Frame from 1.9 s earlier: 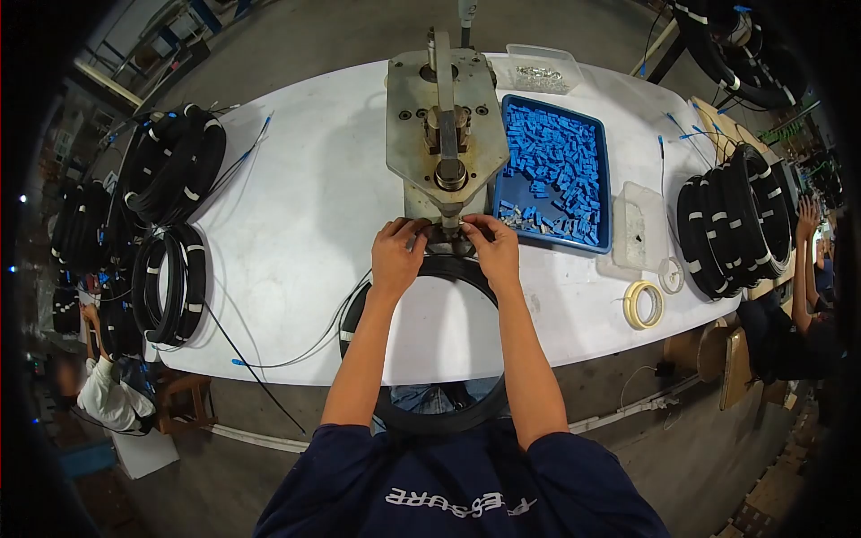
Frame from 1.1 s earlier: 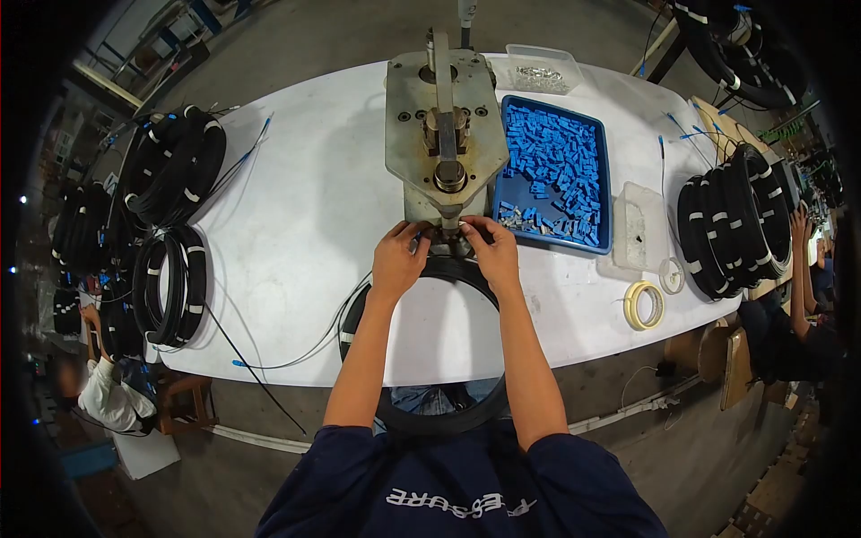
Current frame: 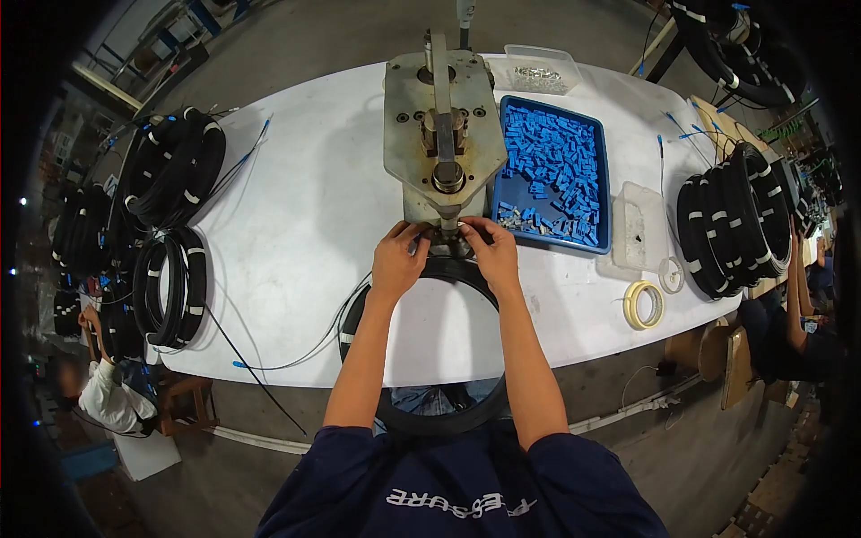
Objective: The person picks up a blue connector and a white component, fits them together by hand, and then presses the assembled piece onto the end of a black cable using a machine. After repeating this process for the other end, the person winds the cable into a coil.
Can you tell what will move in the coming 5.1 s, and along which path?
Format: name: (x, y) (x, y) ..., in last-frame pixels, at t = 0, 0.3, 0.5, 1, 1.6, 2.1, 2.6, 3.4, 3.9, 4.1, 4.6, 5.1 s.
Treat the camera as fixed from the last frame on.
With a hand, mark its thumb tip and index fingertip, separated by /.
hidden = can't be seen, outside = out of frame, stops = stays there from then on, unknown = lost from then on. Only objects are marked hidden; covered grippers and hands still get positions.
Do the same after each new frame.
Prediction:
coiled black cable with white tip: (441, 269) (441, 269) (441, 268) (442, 269) (455, 270) (502, 280) (506, 277) (524, 282) (527, 278) (521, 277) (516, 275) (513, 272)
blue plastic connector housing: hidden hidden hidden hidden hidden hidden hidden hidden hidden (538, 209) (535, 214) (534, 248)

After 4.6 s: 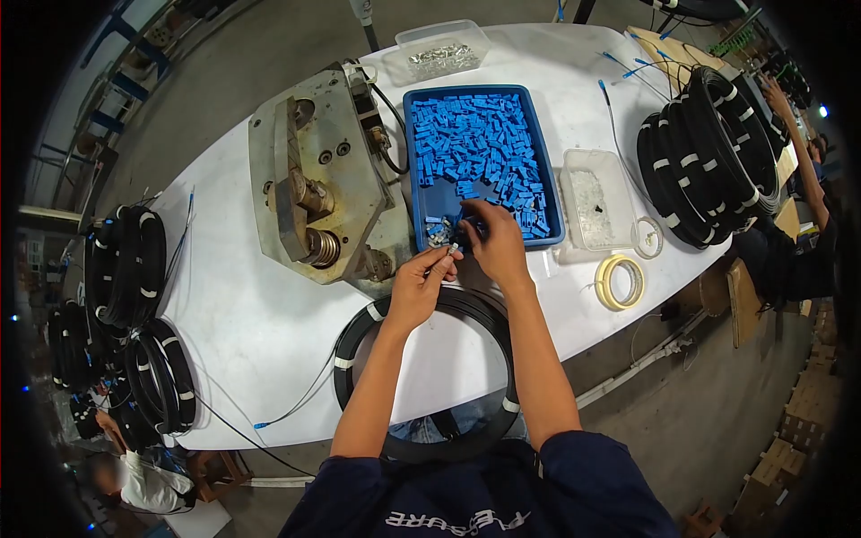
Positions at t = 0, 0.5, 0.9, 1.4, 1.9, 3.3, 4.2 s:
coiled black cable with white tip: (456, 300) (449, 301) (430, 303) (423, 302) stops
blue plastic connector housing: (464, 223) (463, 272) (440, 321) (421, 347) (419, 349) (425, 344) (408, 348)
left hand: (449, 257)/(459, 255) (437, 275)/(444, 265) (422, 324)/(422, 315) (413, 340)/(418, 336) (413, 341)/(414, 341) (413, 341)/(412, 338) (408, 335)/(409, 335)
right hand: (468, 223)/(469, 203) (465, 274)/(456, 264) (435, 328)/(437, 314) (423, 354)/(426, 343) (420, 356)/(422, 342) (421, 353)/(422, 339) (408, 354)/(412, 341)

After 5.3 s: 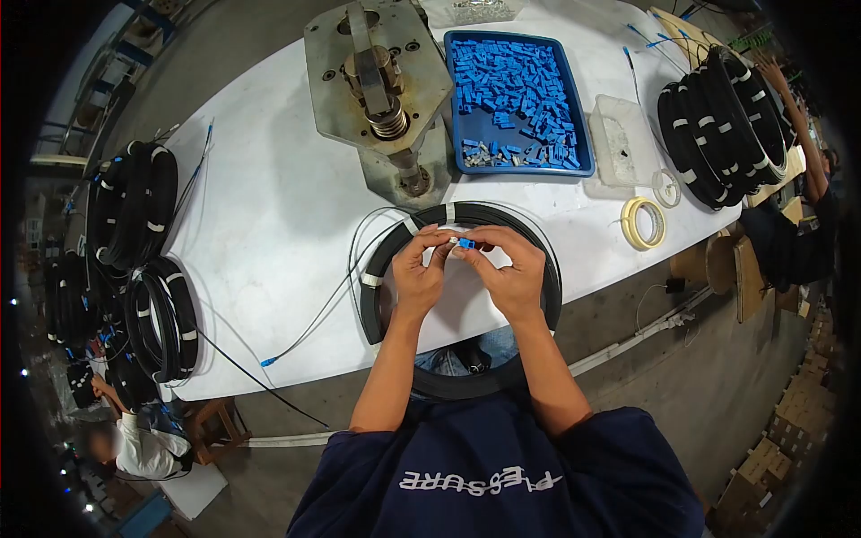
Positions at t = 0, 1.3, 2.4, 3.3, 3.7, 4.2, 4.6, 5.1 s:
blue plastic connector housing: (467, 243) (457, 235) stops
left hand: (449, 244)/(449, 237) (451, 243)/(449, 232) (438, 248)/(436, 247) (439, 253)/(437, 247) (441, 248)/(437, 246) (431, 246)/(435, 246) (433, 252)/(434, 245) (437, 254)/(439, 247)
right hand: (463, 251)/(469, 233) (458, 245)/(461, 228) (450, 242)/(452, 232) (449, 245)/(452, 236) (446, 243)/(451, 230) (447, 237)/(446, 234) (442, 241)/(443, 235) (445, 243)/(450, 239)

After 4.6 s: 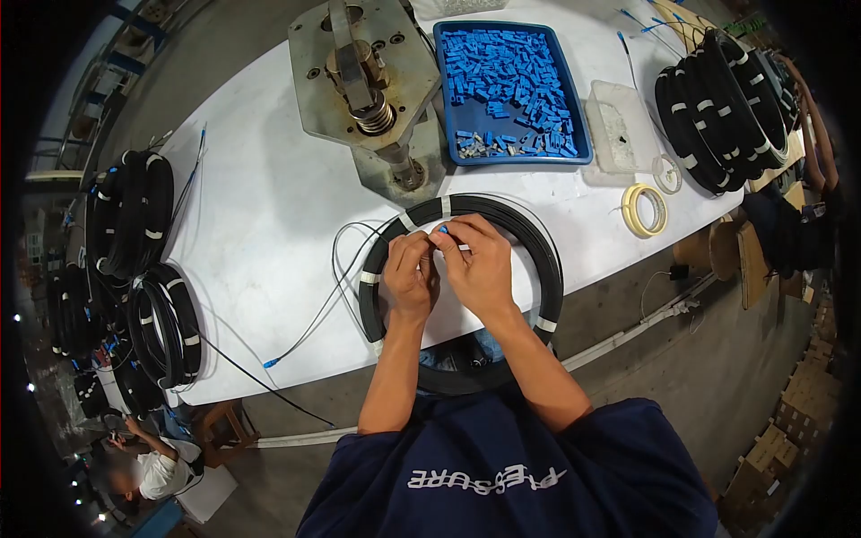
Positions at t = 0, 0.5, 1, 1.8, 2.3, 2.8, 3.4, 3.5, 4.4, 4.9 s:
blue plastic connector housing: (443, 229) (447, 232) (446, 228) (461, 214) (458, 218) (449, 226) (450, 228) (455, 230) (455, 231) (465, 230)
left hand: (429, 247)/(429, 240) (434, 248)/(435, 242) (439, 240)/(435, 238) (440, 237)/(438, 235) (444, 238)/(439, 231) (443, 240)/(443, 231) (443, 241)/(446, 244) (449, 243)/(450, 246) (446, 240)/(447, 237) (450, 244)/(451, 237)
right hand: (436, 235)/(438, 230) (440, 237)/(445, 233) (439, 232)/(444, 228) (459, 218)/(453, 203) (460, 219)/(452, 197) (454, 227)/(446, 210) (455, 225)/(443, 221) (462, 223)/(449, 222) (459, 229)/(453, 226) (474, 227)/(463, 224)

